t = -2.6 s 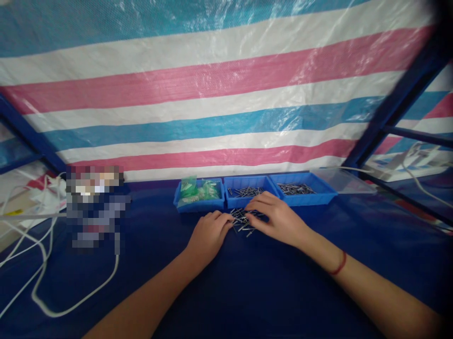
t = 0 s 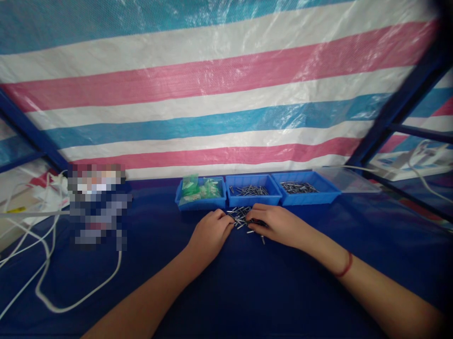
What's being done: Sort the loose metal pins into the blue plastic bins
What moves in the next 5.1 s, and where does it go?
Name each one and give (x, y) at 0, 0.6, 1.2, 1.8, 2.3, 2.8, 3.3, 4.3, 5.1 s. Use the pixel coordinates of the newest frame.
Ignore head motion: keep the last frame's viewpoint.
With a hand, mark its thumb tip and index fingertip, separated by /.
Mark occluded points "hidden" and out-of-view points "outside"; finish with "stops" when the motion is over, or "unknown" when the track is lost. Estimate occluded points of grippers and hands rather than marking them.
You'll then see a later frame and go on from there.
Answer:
metal pin: hidden (240, 218) (240, 217) (244, 215) (294, 177) hidden hidden hidden hidden
metal pin: hidden hidden hidden hidden hidden hidden (241, 218) (261, 186) hidden
left hand: (234, 224)/(236, 226) (238, 218)/(240, 215) (238, 217)/(233, 203) (237, 218)/(236, 206) (236, 227)/(235, 216) (224, 228)/(222, 228) (241, 223)/(243, 224) (246, 231)/(248, 218) (241, 233)/(239, 233)
right hand: (251, 225)/(247, 226) (244, 218)/(245, 220) (243, 221)/(241, 227) (244, 218)/(245, 219) (297, 176)/(296, 178) (259, 212)/(260, 219) (244, 217)/(241, 220) (268, 193)/(264, 196) (254, 215)/(254, 220)

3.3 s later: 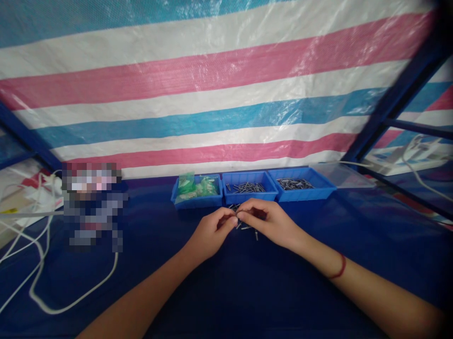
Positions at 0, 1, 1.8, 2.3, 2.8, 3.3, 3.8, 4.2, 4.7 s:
metal pin: (236, 216) (257, 184) hidden hidden hidden hidden hidden hidden hidden
metal pin: hidden hidden hidden (236, 216) (240, 215) (235, 213) (279, 175) hidden hidden
left hand: (237, 220)/(239, 221) (242, 228)/(244, 216) (237, 231)/(235, 231) (233, 217)/(235, 223) (237, 220)/(241, 222) (233, 215)/(233, 216) (234, 227)/(229, 216) (227, 225)/(225, 230) (236, 220)/(238, 221)
right hand: (239, 215)/(237, 218) (264, 191)/(260, 194) (250, 213)/(250, 217) (241, 214)/(241, 216) (242, 211)/(244, 214) (243, 214)/(240, 215) (278, 178)/(278, 176) (241, 218)/(240, 223) (236, 215)/(237, 217)

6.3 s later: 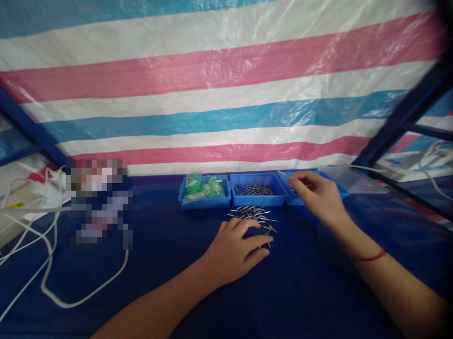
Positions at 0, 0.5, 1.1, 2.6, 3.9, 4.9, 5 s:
metal pin: hidden hidden (249, 217) (290, 180) hidden hidden hidden
left hand: (268, 253)/(273, 242) (253, 243)/(256, 244) (246, 227)/(250, 221) (248, 228)/(242, 213) (244, 217)/(245, 219) (245, 215)/(247, 214) (244, 214)/(245, 212)
right hand: (289, 180)/(287, 183) (290, 183)/(289, 182) (255, 215)/(253, 215) (295, 184)/(296, 186) (255, 210)/(253, 214) (256, 210)/(256, 210) (254, 212)/(252, 213)

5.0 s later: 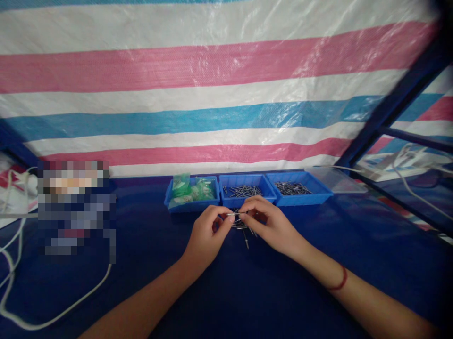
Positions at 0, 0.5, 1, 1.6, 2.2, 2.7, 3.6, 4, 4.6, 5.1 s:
metal pin: (235, 213) (280, 183) hidden hidden hidden hidden hidden hidden hidden hidden
metal pin: hidden hidden hidden hidden (235, 221) (237, 216) (264, 180) hidden hidden hidden
left hand: (231, 218)/(233, 216) (231, 232)/(229, 214) (225, 225)/(225, 226) (225, 224)/(224, 226) (231, 224)/(234, 226) (235, 222)/(236, 224) (235, 229)/(234, 217) (229, 227)/(228, 229) (230, 220)/(233, 222) (237, 224)/(239, 222)
right hand: (241, 217)/(239, 217) (285, 180)/(285, 180) (245, 237)/(244, 229) (242, 226)/(235, 218) (242, 221)/(238, 225) (242, 215)/(243, 218) (274, 186)/(274, 189) (275, 187)/(275, 181) (239, 219)/(236, 218) (239, 219)/(237, 218)

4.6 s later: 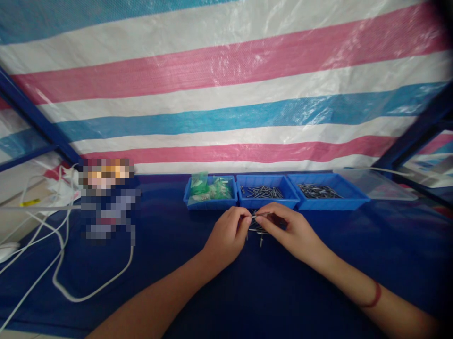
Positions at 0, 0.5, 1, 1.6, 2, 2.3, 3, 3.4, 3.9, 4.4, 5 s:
metal pin: (253, 217) (256, 217) (256, 219) (258, 217) (260, 206) (317, 180) hidden hidden hidden hidden hidden
metal pin: hidden hidden hidden hidden hidden hidden hidden (257, 218) (259, 215) (275, 188) hidden
left hand: (250, 219)/(252, 221) (256, 224)/(258, 222) (260, 225)/(259, 231) (258, 224)/(258, 228) (254, 221)/(253, 211) (257, 231)/(255, 219) (245, 221)/(252, 214) (254, 221)/(256, 208) (255, 221)/(254, 223) (258, 227)/(255, 212) (248, 224)/(252, 222)
right hand: (259, 219)/(255, 218) (260, 218)/(257, 218) (259, 220)/(258, 220) (263, 216)/(261, 218) (273, 209)/(270, 214) (319, 179)/(321, 182) (267, 218)/(265, 221) (262, 220)/(260, 223) (267, 215)/(266, 218) (287, 195)/(282, 197) (272, 213)/(270, 217)

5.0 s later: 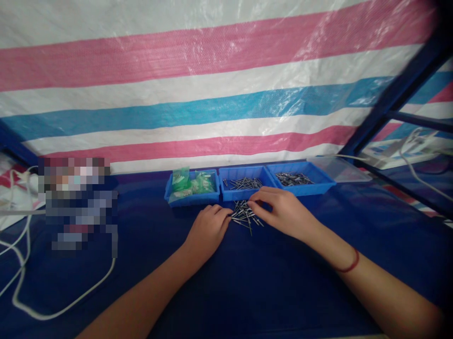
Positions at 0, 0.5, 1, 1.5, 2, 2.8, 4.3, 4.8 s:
metal pin: hidden (237, 211) (235, 208) (238, 207) (291, 166) hidden hidden hidden
metal pin: hidden hidden hidden hidden hidden (236, 205) (285, 172) hidden
left hand: (230, 217)/(234, 214) (234, 212)/(230, 194) (232, 209)/(232, 208) (232, 211)/(233, 208) (250, 235)/(241, 211) (231, 209)/(233, 208) (268, 260)/(274, 253) (239, 211)/(241, 213)
right hand: (251, 204)/(250, 208) (242, 214)/(239, 219) (239, 214)/(235, 218) (242, 211)/(242, 212) (293, 165)/(294, 164) (243, 209)/(240, 208) (289, 170)/(287, 168) (249, 218)/(244, 216)

